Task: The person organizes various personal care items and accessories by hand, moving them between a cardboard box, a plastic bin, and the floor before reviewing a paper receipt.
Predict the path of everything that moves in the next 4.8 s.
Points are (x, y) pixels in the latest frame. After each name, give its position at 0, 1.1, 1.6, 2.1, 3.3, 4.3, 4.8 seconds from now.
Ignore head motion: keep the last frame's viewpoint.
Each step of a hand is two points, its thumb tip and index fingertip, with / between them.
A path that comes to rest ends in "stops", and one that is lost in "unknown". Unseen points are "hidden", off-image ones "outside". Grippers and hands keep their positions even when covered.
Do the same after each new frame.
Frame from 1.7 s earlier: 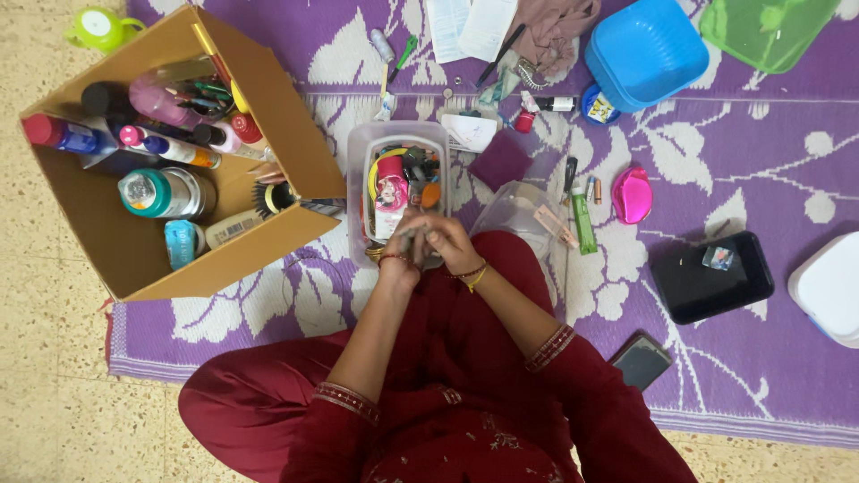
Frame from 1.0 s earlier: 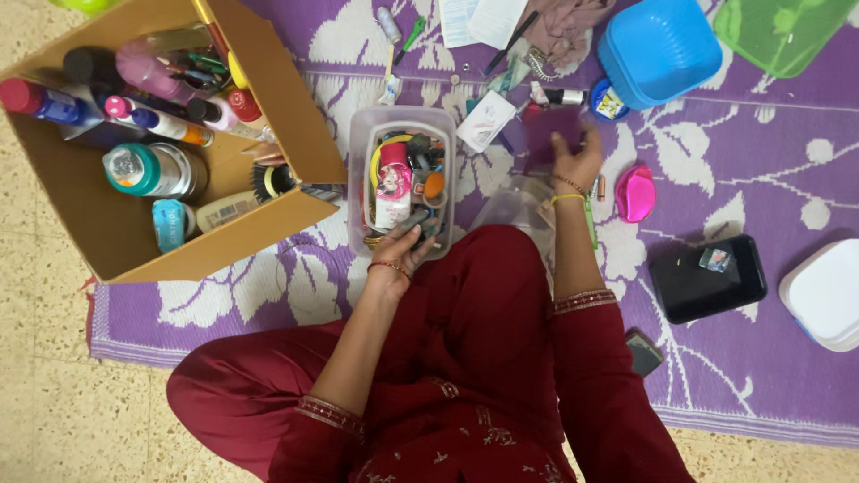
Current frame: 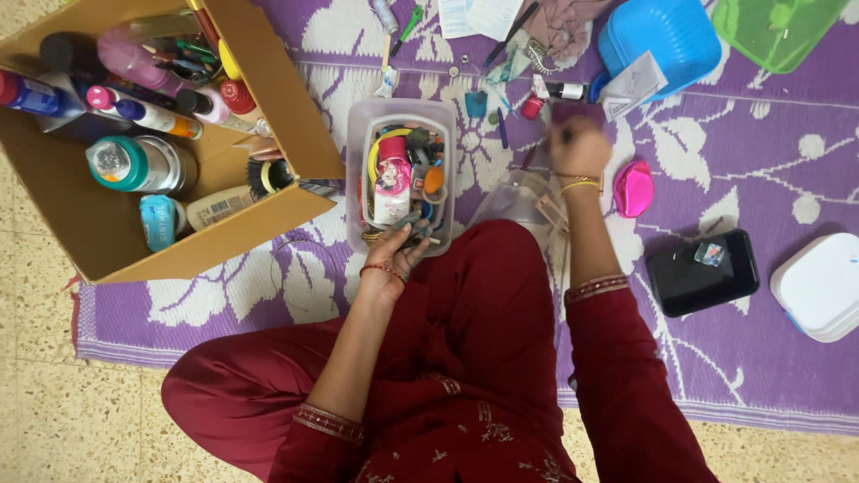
white card in plastic sleeve: (632, 86) (647, 74) stops
clear plastic lid: (518, 205) (516, 200) (530, 169) stops
bunch of dark hair clips: (413, 233) (410, 241) (406, 240) (409, 243) (413, 253) stops
long black cosmetic pencil: (511, 35) (511, 35) (511, 35) (511, 35) (518, 21) (509, 42) (545, 92)
left hand: (406, 227)/(414, 216) (400, 229)/(408, 220) (400, 228)/(405, 223) (402, 229)/(407, 222) (405, 237)/(409, 235) stops
right hand: (552, 126)/(563, 129) (527, 198)/(535, 191) (548, 128)/(548, 119) (499, 107)/(509, 98) (474, 81)/(487, 58) (510, 73)/(521, 63) (558, 124)/(559, 117)

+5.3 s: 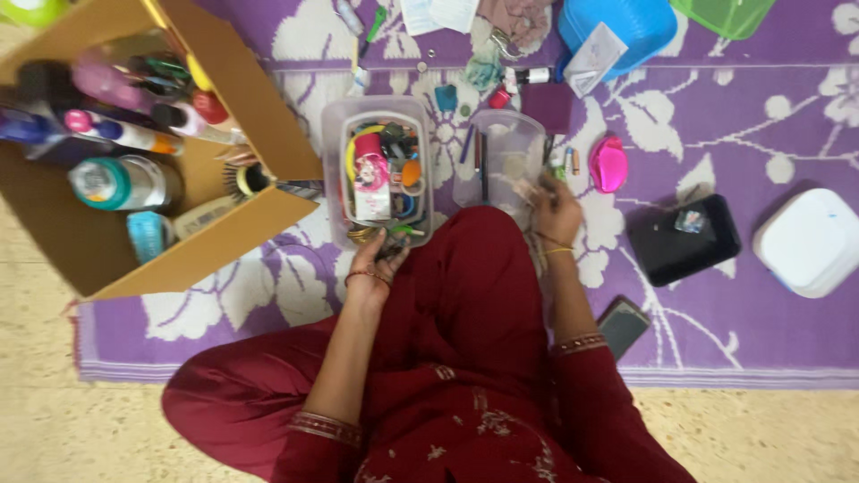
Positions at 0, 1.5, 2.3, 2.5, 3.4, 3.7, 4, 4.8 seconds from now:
bunch of dark hair clips: (393, 244) (262, 375) (308, 354) (318, 313) (263, 240) (252, 231) (242, 232) (250, 232)
yellow shoe-shaped keychain: hidden hidden hidden (296, 240) (191, 239) (154, 132) (216, 57) hidden
left hand: (380, 233)/(387, 230) (242, 387)/(250, 352) (290, 356)/(298, 335) (301, 321)/(308, 304) (237, 234)/(249, 227) (227, 226)/(242, 212) (220, 227)/(234, 214) (231, 231)/(235, 216)
right hand: (541, 191)/(546, 175) (355, 266)/(337, 259) (328, 250)/(323, 239) (295, 234)/(301, 225) (207, 219)/(191, 207) (160, 105)/(149, 81) (182, 7)/(207, 20) (339, 146)/(341, 130)

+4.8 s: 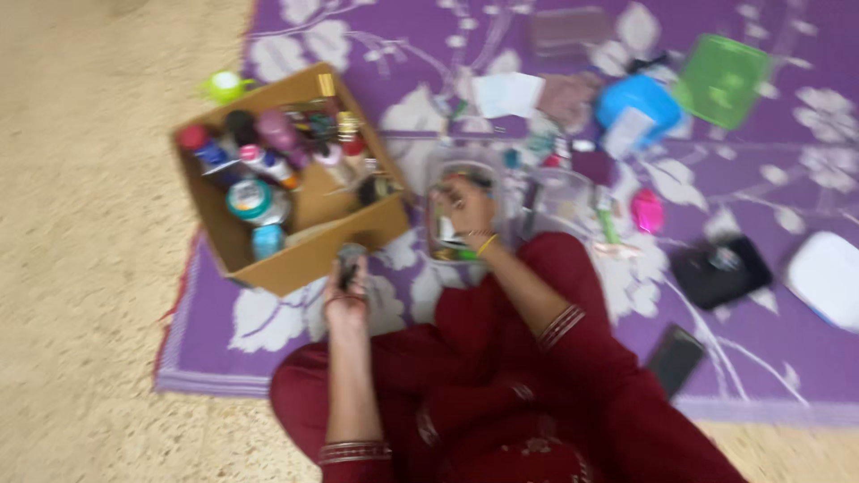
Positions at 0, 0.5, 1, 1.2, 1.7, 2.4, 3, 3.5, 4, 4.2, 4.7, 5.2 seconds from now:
clear plastic lid: (560, 201) (560, 201) (560, 201) (560, 201) (551, 219) (539, 212) stops
bunch of dark hair clips: (349, 264) (494, 242) (493, 241) (492, 221) (512, 224) (456, 225) (465, 229) (468, 233) (463, 237) stops
small round gold tin: (573, 211) (573, 211) (573, 211) (573, 211) hidden hidden hidden hidden hidden hidden (737, 255) (719, 250)
short black cosmetic stick: (602, 203) (602, 203) (602, 203) (602, 203) (602, 203) (602, 203) (604, 206) (601, 205) (603, 203) (603, 202) (764, 247) hidden
left hand: (336, 261)/(339, 251) (485, 234)/(489, 227) (489, 233)/(490, 226) (485, 210)/(486, 206) (508, 212)/(512, 207) (448, 219)/(454, 212) (456, 225)/(465, 219) (463, 223)/(468, 219) (457, 226)/(465, 223) (454, 227)/(461, 224) (460, 222)/(468, 219) (453, 226)/(461, 222)
right hand: (438, 194)/(439, 185) (553, 193)/(546, 190) (541, 200)/(541, 199) (516, 240)/(522, 224) (530, 251)/(571, 219) (572, 240)/(579, 221) (595, 212)/(606, 211) (598, 209)/(605, 212) (597, 209)/(603, 204) (598, 209)/(605, 207) (779, 256)/(762, 249) (771, 261)/(765, 274)

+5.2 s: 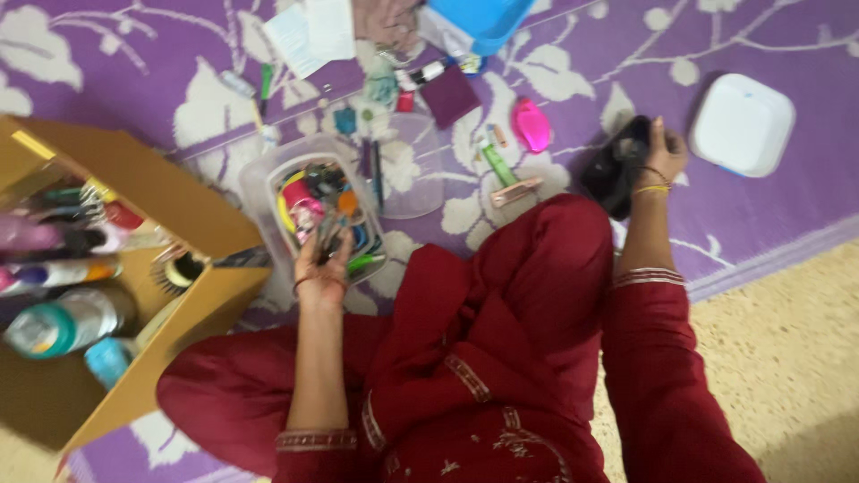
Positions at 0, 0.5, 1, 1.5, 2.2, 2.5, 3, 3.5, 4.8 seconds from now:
bunch of dark hair clips: (329, 239) (329, 240) (321, 237) (336, 235) (350, 235) (349, 242) (332, 211) hidden hidden
small clear packet with blue contents: (622, 149) (617, 153) (556, 118) (415, 213) (390, 233) (384, 232) (398, 223) (404, 215) (316, 226)
small round gold tin: (605, 135) (580, 145) (552, 157) (424, 240) (398, 260) (389, 259) (405, 247) (416, 236) (379, 255)
left hand: (312, 234)/(321, 220) (306, 242)/(323, 228) (309, 246)/(315, 228) (329, 240)/(330, 225) (347, 243)/(346, 219) (334, 238)/(343, 223) (333, 227)/(336, 212) (335, 211)/(350, 202) (336, 232)/(312, 213)
right hand: (663, 114)/(661, 128) (620, 124)/(638, 125) (589, 103)/(567, 107) (434, 184)/(410, 189) (415, 204)/(388, 207) (413, 206)/(382, 203) (427, 199)/(394, 196) (434, 190)/(396, 190) (383, 215)/(366, 199)

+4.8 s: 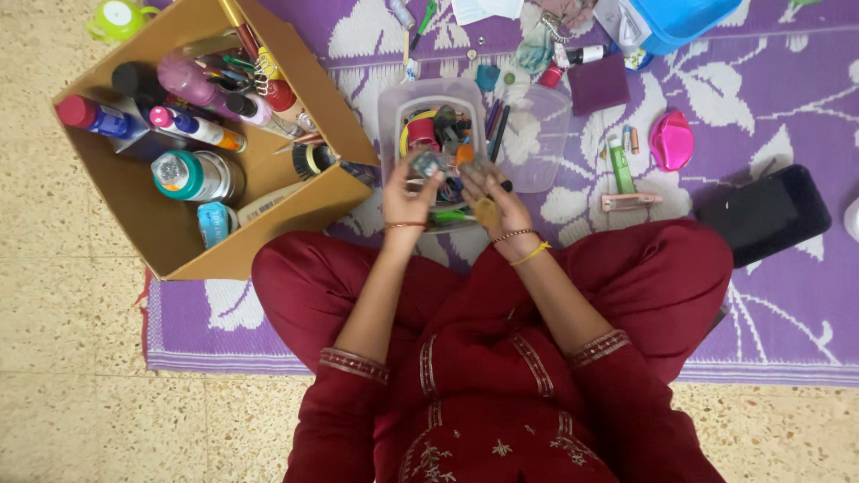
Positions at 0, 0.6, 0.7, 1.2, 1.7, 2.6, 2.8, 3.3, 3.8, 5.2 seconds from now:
green tube with white cap: (620, 168) (620, 168) (620, 168) (620, 168) (620, 168) (620, 168) (620, 168) (620, 168) (609, 161) (536, 181)
peach cosmetic tube: (629, 201) (629, 201) (629, 201) (629, 201) (629, 201) (629, 201) (629, 201) (629, 201) (629, 201) (554, 191)
small clear packet with blue contents: (427, 165) (401, 168) (403, 168) (399, 166) (410, 162) (531, 184) (521, 189) (530, 186) hidden hidden
small round gold tin: (486, 211) (442, 212) (439, 193) stops
left hand: (440, 178)/(424, 152) (408, 175)/(396, 159) (410, 176)/(398, 159) (406, 170)/(401, 160) (414, 168)/(400, 154) (438, 229)/(447, 214) (450, 232)/(446, 215) (461, 232)/(453, 222) (464, 231)/(459, 221) (483, 220)/(483, 209)
right hand: (492, 177)/(478, 158) (460, 170)/(455, 141) (462, 172)/(459, 145) (457, 211)/(453, 204) (461, 182)/(459, 173) (521, 188)/(524, 176) (510, 191)/(515, 180) (527, 201)/(522, 187) (618, 184)/(624, 171) (544, 194)/(540, 183)

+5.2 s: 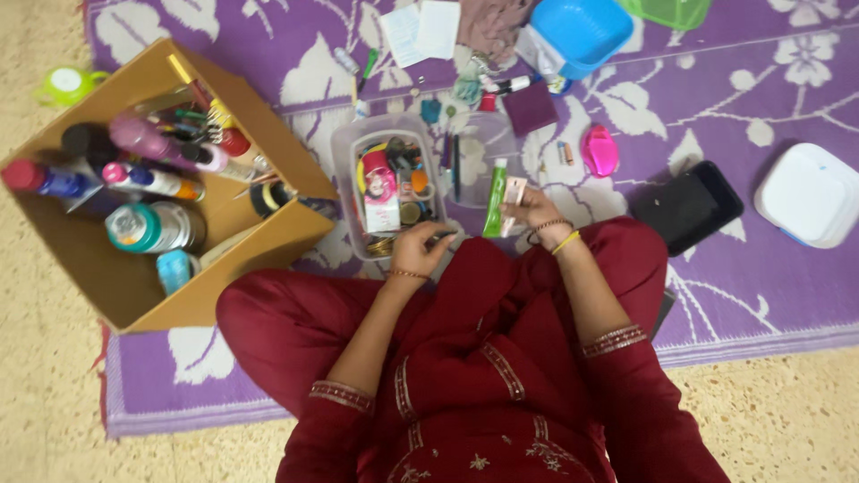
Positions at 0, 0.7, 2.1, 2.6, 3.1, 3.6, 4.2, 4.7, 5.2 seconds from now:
green tube with white cap: (495, 199) (396, 231) (427, 230) (411, 225) (366, 212) (163, 193) (197, 193) (220, 187) (192, 198)
peach cosmetic tube: (511, 204) (451, 243) (447, 234) (444, 229) (441, 208) (418, 207) (189, 170) (148, 164) hidden
left hand: (451, 237)/(450, 227) (408, 217)/(406, 209) (457, 237)/(447, 231) (441, 230)/(430, 225) (408, 207)/(399, 197) (197, 178)/(178, 166) (201, 175)/(219, 172) (231, 171)/(247, 165) (204, 178)/(209, 167)
right hand: (504, 210)/(499, 201) (461, 250)/(453, 229) (466, 238)/(465, 239) (467, 238)/(467, 231) (477, 217)/(469, 208) (461, 218)/(453, 211) (306, 155)/(298, 136) (228, 161)/(231, 139) (269, 159)/(269, 144)

